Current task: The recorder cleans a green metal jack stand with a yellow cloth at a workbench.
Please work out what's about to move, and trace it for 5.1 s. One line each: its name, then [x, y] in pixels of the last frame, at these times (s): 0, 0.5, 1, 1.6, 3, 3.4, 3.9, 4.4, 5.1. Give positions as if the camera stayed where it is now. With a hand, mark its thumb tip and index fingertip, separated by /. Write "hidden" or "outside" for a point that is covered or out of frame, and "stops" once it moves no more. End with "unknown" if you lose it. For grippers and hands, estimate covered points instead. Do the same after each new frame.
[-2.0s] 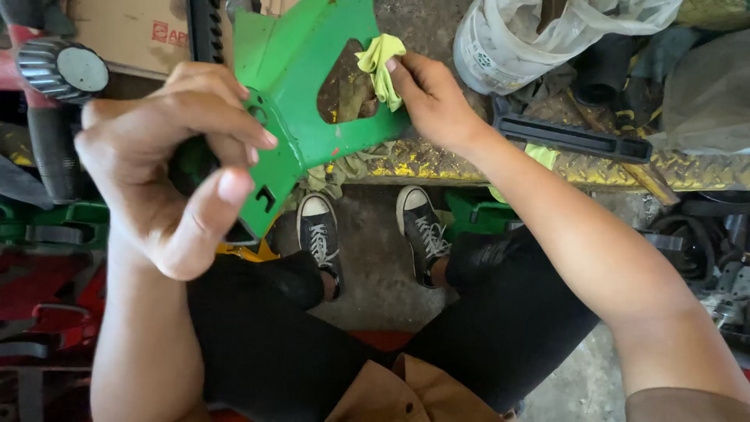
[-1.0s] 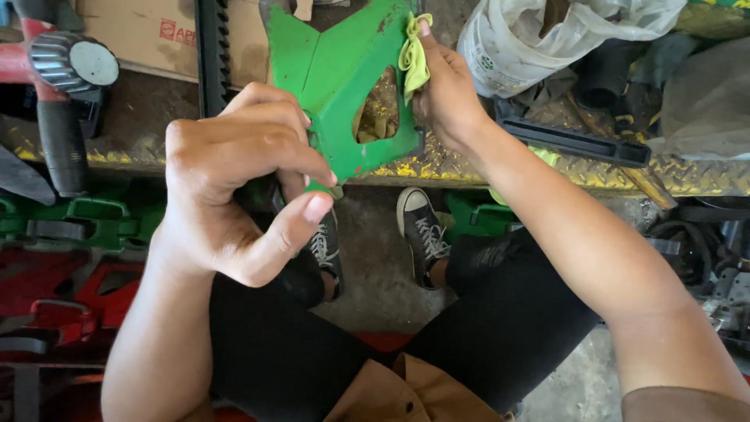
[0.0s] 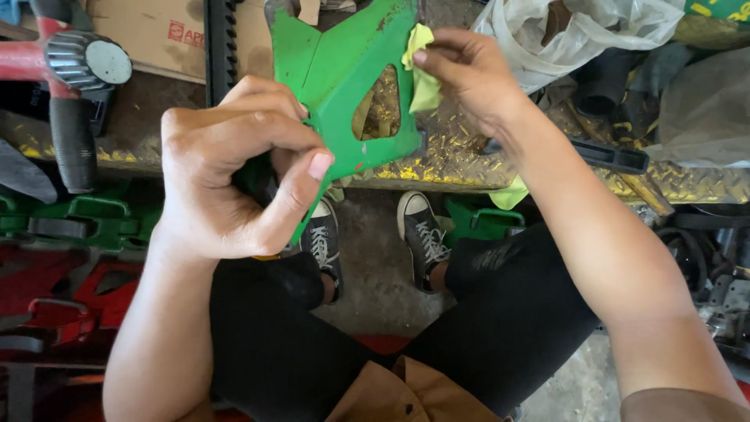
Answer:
green metal jack stand: [328, 100] [336, 95] [325, 82] [284, 93] [331, 187] [285, 126] [240, 148] [305, 152] [305, 152]
yellow cloth: [421, 70] [432, 31] [370, 97] [331, 62] [377, 76] [408, 61] [391, 64] [451, 114] [447, 128]
left hand: [323, 150]/[316, 152] [339, 175]/[336, 174] [329, 154]/[331, 139] [297, 117]/[303, 113] [318, 146]/[309, 146] [319, 147]/[300, 178] [335, 183]/[315, 201] [458, 179]/[428, 92] [428, 136]/[410, 85]
right hand: [418, 54]/[410, 46] [428, 32]/[434, 14] [363, 101]/[363, 78] [339, 74]/[330, 47] [375, 79]/[371, 64] [399, 65]/[401, 51] [383, 72]/[388, 49] [471, 107]/[509, 103] [435, 220]/[518, 119]

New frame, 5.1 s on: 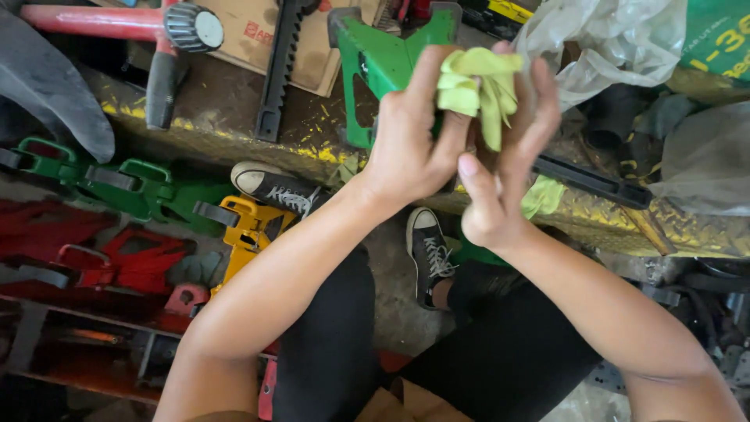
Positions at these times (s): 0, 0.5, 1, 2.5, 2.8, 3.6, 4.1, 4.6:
green metal jack stand: [393, 64] [404, 110] [414, 109] [396, 109] [393, 109] [380, 109] [409, 97] [405, 100]
yellow cloth: [478, 88] [386, 43] [349, 27] [388, 53] [373, 118] [345, 105] [344, 76] [350, 114]
left hand: [462, 96]/[456, 50] [372, 68]/[386, 24] [350, 58]/[334, 15] [410, 125]/[396, 63] [390, 195]/[396, 146] [367, 146]/[343, 111] [331, 70]/[349, 67] [333, 91]/[348, 88]
right hand: [461, 159]/[534, 75] [422, 169]/[434, 130] [413, 167]/[426, 129] [383, 194]/[401, 163] [388, 194]/[405, 169] [388, 183]/[410, 170] [391, 197]/[410, 180] [393, 197]/[411, 180]

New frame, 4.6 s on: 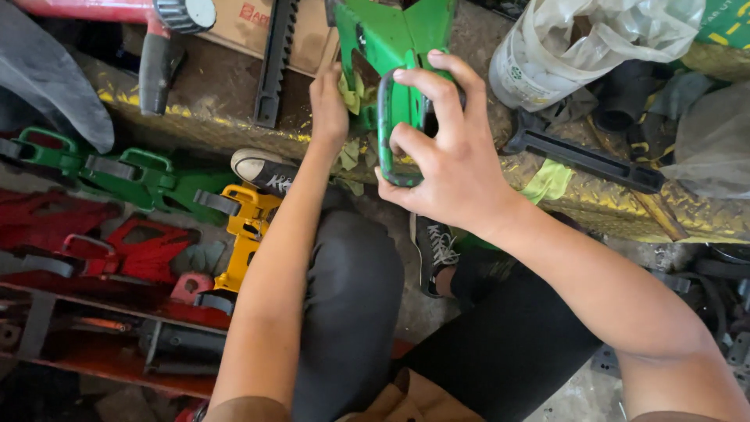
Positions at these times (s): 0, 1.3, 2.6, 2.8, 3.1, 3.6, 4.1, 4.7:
green metal jack stand: [398, 61] [421, 64] [426, 25] [418, 20] [422, 24] [420, 28] [424, 32] [401, 70]
yellow cloth: [350, 91] [473, 36] [459, 67] [464, 62] [466, 42] [479, 4] outside [453, 2]
left hand: [331, 67]/[348, 65] outside/[488, 3] [469, 27]/outside [477, 28]/[409, 11] [482, 18]/[418, 5] [469, 17]/[418, 5] [472, 40]/[418, 20] [450, 58]/[402, 29]
right hand: [390, 171]/[408, 151] [392, 153]/[454, 43] [449, 98]/[459, 58] [452, 92]/[468, 29] [466, 72]/[464, 43] [485, 31]/[483, 15] [462, 10]/[457, 13] [467, 2]/[437, 31]

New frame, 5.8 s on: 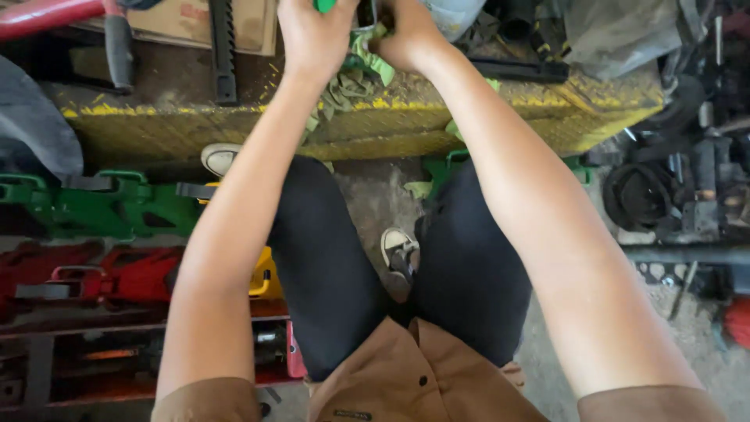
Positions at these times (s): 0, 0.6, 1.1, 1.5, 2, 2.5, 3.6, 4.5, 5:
green metal jack stand: [346, 14] outside outside [348, 4] outside outside [360, 6] outside outside
yellow cloth: [370, 56] [384, 70] [379, 9] [371, 8] [374, 52] [368, 35] outside outside outside
left hand: outside outside outside outside outside outside [381, 97]/[339, 25] [377, 87]/outside [371, 53]/outside
right hand: [367, 39]/[376, 3] [384, 70]/[382, 51] [377, 22]/[377, 1] [366, 72]/outside [382, 64]/[390, 56] [366, 46]/[376, 13] [402, 2]/outside [394, 3]/outside [393, 10]/outside

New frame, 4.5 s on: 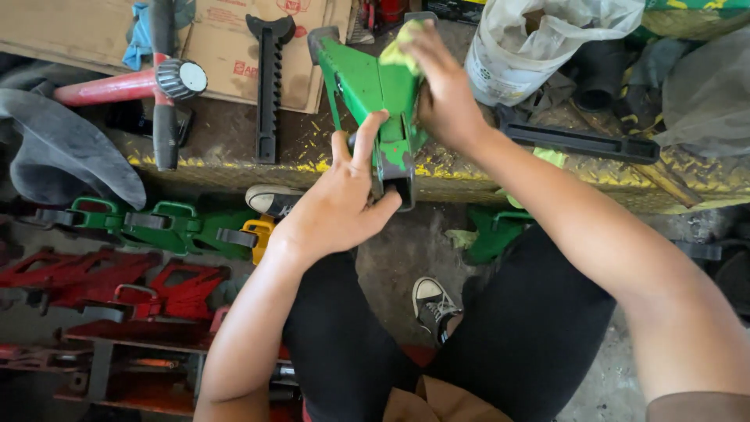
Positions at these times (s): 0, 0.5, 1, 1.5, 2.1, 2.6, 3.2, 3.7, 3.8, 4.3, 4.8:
green metal jack stand: [377, 100] [380, 88] [385, 85] [395, 75] [387, 82] [384, 86] [378, 87] [376, 89] [374, 88] [384, 90] [383, 90]
yellow cloth: [402, 47] [403, 91] [426, 97] [365, 134] [345, 128] [340, 136] [351, 140] [301, 77] [306, 50] [326, 47] [337, 117]
left hand: [394, 196]/[373, 107] [392, 161]/[357, 80] [398, 164]/[374, 84] [384, 173]/[343, 58] [340, 108]/[355, 90] [304, 110]/[311, 93] [314, 115]/[343, 93] [283, 68]/[283, 63] [281, 35]/[278, 30] [339, 81]/[319, 47] [370, 160]/[372, 137]
right hand: [434, 81]/[408, 38] [421, 115]/[395, 78] [427, 118]/[424, 93] [383, 158]/[371, 128] [364, 229]/[376, 191] [373, 214]/[378, 195] [372, 221]/[374, 196] [373, 210]/[381, 187] [372, 210]/[381, 190] [373, 207]/[380, 193] [375, 198]/[383, 183]

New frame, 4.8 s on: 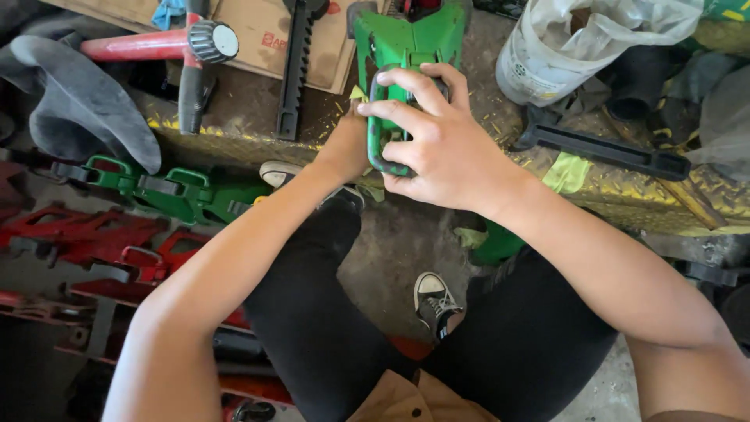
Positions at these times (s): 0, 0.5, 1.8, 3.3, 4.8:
green metal jack stand: [410, 64] [405, 64] [415, 77] [402, 51] [420, 54]
yellow cloth: [357, 94] [397, 78] [394, 38] hidden [414, 13]
left hand: [386, 141]/[391, 118] [438, 162]/[407, 91] [412, 121]/[393, 24] [413, 91]/[391, 52] [447, 86]/[442, 26]
right hand: [390, 177]/[400, 163] [384, 163]/[399, 151] [392, 208]/[400, 192] [379, 158]/[394, 126] [389, 31]/[405, 12]

